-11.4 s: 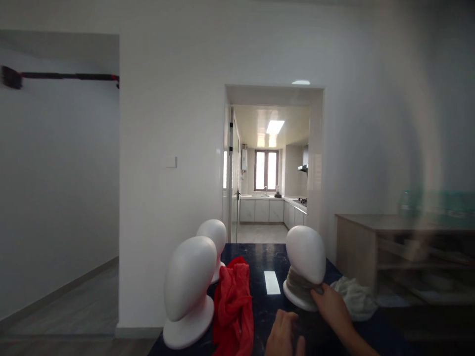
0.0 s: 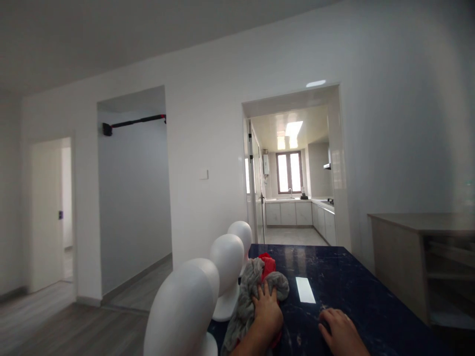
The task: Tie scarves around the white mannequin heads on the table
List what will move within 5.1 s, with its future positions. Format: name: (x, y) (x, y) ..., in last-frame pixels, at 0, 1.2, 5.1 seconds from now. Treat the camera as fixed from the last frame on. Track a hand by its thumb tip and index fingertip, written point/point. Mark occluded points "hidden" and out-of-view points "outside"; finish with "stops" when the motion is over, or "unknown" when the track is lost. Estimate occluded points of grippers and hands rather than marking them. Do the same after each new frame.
left hand: (279, 311)/(275, 288) (296, 317)/(290, 307) unknown
right hand: (322, 324)/(318, 323) (328, 320)/(322, 318) (333, 318)/(329, 320)

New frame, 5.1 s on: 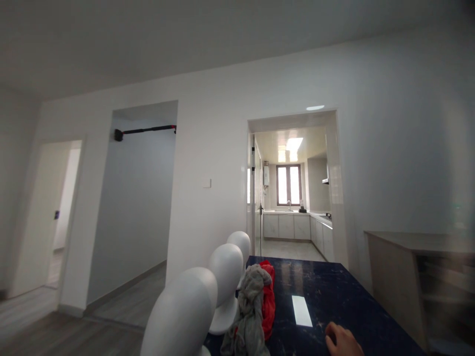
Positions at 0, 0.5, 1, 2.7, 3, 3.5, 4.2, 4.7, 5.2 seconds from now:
white mannequin head: hidden hidden (315, 293) (309, 275) (312, 280) stops
gray scarf: (250, 311) (250, 311) (250, 311) (250, 311) (250, 311) (265, 303) (266, 311) (282, 280) (272, 288)

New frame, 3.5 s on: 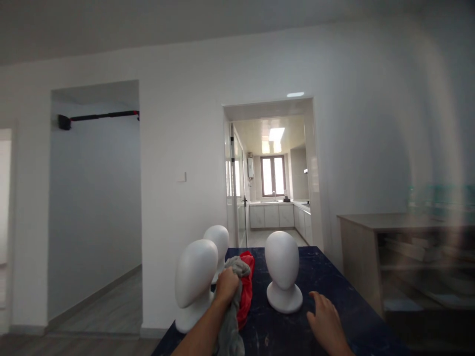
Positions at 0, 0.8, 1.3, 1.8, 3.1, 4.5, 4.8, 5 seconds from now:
gray scarf: (232, 302) outside (189, 302) (195, 303) (232, 277) (262, 326) outside hidden
left hand: (233, 276)/(236, 275) (257, 248)/(259, 246) (248, 223)/(247, 231) (266, 192)/(267, 188) (206, 174)/(210, 166) (240, 233)/(244, 232) (252, 245)/(258, 241) (266, 245)/(273, 244)
right hand: (314, 315)/(309, 297) (252, 270)/(266, 242) (255, 242)/(258, 241) (237, 243)/(236, 243) (269, 251)/(273, 255) (334, 312)/(332, 322) (324, 325)/(325, 327) (261, 307)/(260, 273)

